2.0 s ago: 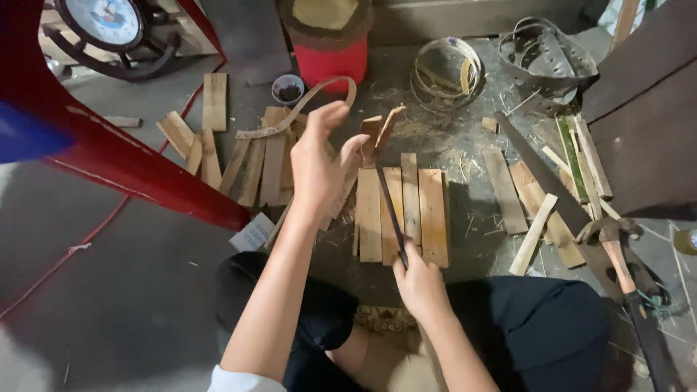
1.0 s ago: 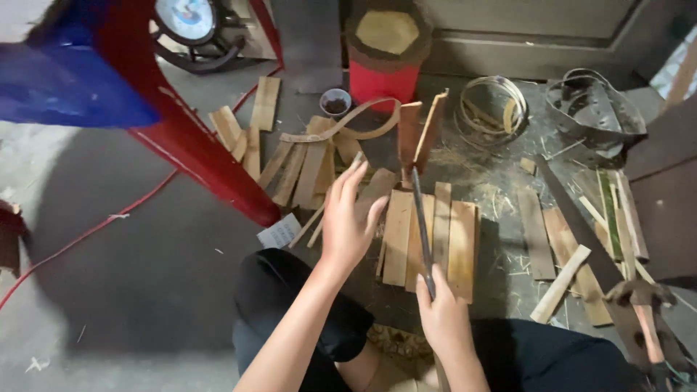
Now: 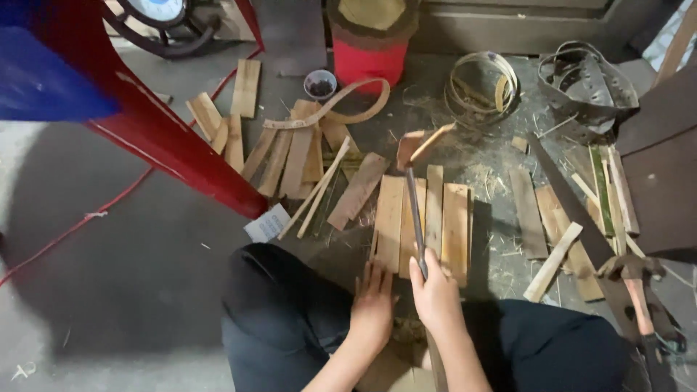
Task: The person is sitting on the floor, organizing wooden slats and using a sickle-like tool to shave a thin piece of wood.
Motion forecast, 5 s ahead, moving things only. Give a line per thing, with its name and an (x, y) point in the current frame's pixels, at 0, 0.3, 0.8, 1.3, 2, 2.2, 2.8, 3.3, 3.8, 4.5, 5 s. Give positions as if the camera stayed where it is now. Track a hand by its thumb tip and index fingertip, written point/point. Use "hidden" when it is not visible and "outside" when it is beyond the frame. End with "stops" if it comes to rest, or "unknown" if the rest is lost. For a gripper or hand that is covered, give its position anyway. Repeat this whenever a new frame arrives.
curved sickle with wooden handle: (421, 250) (419, 250) (428, 274) (507, 275) (663, 342) (640, 342) (456, 323) (444, 323) (456, 321) stops
tapered reddish-brown wood piece: (408, 150) (404, 148) (411, 153) (327, 178) (529, 223) (516, 226) stops
reddish wood strip with pale split face: (431, 143) (425, 141) (440, 152) (473, 178) (471, 177) (464, 173) (411, 223) (381, 252) (421, 286) (427, 277) (440, 292)
left hand: (395, 300)/(389, 270) (376, 299)/(387, 268) (409, 169)/(408, 169) (346, 200)/(345, 205) (527, 234)/(510, 202) (481, 193)/(454, 176) (393, 250)/(414, 252) (355, 289)/(385, 290) (218, 285)/(220, 257) (411, 306)/(417, 313) (404, 327)/(397, 344)
right hand: (413, 262)/(416, 253) (411, 260)/(411, 249) (419, 287)/(426, 276) (494, 295)/(479, 271) (630, 358)/(681, 348) (610, 360)/(657, 347) (452, 360)/(471, 323) (456, 327)/(454, 329) (421, 274)/(418, 249) (423, 276)/(410, 263) (480, 256)/(475, 278)

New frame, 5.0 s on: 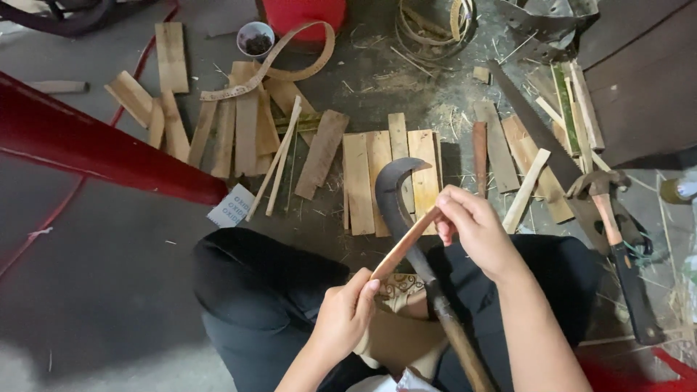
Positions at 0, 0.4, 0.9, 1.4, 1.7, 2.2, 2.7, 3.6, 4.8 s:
curved sickle with wooden handle: (428, 278) (428, 278) (428, 278) (428, 278) (428, 278) (428, 278) (427, 269) (451, 274) (434, 258)
reddish wood strip with pale split face: (405, 242) (397, 251) (426, 250) (429, 256) (411, 253) (340, 191) (351, 221) (509, 206) (523, 159)
left hand: (375, 282)/(371, 300) (362, 286)/(348, 298) (384, 277)/(378, 289) (389, 278)/(384, 292) (370, 261)/(356, 260) (329, 221)/(355, 249) (335, 237)/(375, 238) (485, 262)/(449, 229) (283, 219)/(246, 190)
right hand: (440, 198)/(437, 222) (438, 211)/(452, 235) (474, 210)/(482, 238) (475, 216)/(490, 242) (467, 231)/(482, 254) (534, 215)/(523, 226) (398, 260)/(425, 235) (489, 209)/(483, 215) (524, 195)/(526, 203)

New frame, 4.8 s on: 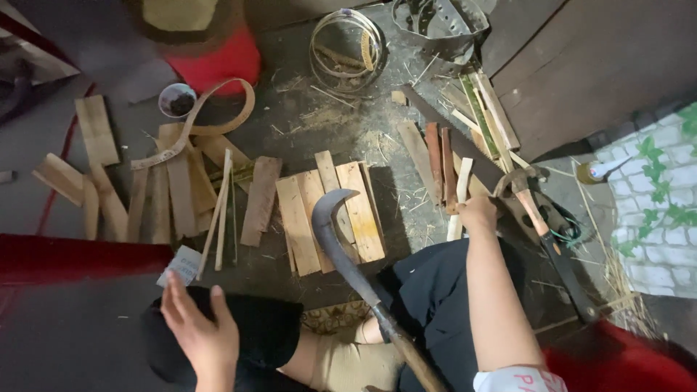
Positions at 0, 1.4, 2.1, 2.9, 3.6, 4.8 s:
curved sickle with wooden handle: (368, 294) (361, 287) (320, 336) (337, 322) (319, 316) (321, 301)
pale narrow wooden slat: (460, 199) (264, 265) (225, 307) (296, 282) (292, 286) (278, 253)
left hand: (214, 289)/(170, 271) (263, 292)/(290, 297) (233, 305)/(240, 328) (300, 275)/(302, 289) (283, 266)/(288, 274) (281, 259)/(275, 270)
right hand: (459, 204)/(463, 210) (341, 286)/(361, 259) (306, 350)/(294, 314) (332, 341)/(319, 305) (309, 332)/(296, 296) (310, 311)/(319, 292)

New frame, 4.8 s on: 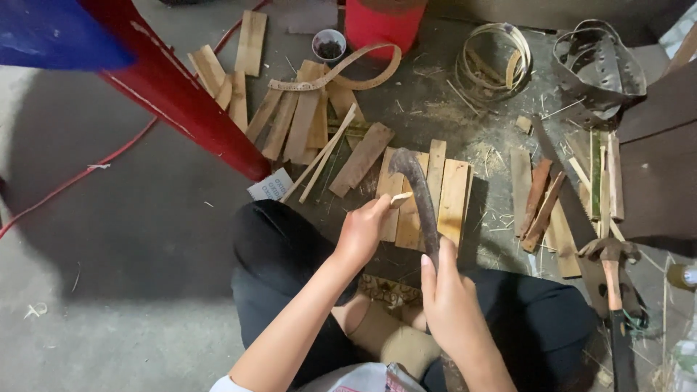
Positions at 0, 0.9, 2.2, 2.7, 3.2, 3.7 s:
curved sickle with wooden handle: (433, 256) (428, 257) (444, 203) (441, 190) (455, 186) (460, 178)
pale narrow wooden slat: (396, 203) (394, 202) (411, 151) (411, 152) (424, 147) (431, 146)
left hand: (390, 210)/(382, 217) (387, 212)/(380, 218) (407, 159)/(401, 166) (405, 160)/(402, 161) (410, 155)/(405, 161) (413, 158)/(411, 160)
right hand: (424, 259)/(429, 248) (418, 266)/(424, 246) (435, 208)/(442, 196) (433, 198)/(438, 197) (447, 189)/(456, 184) (451, 185)/(460, 177)

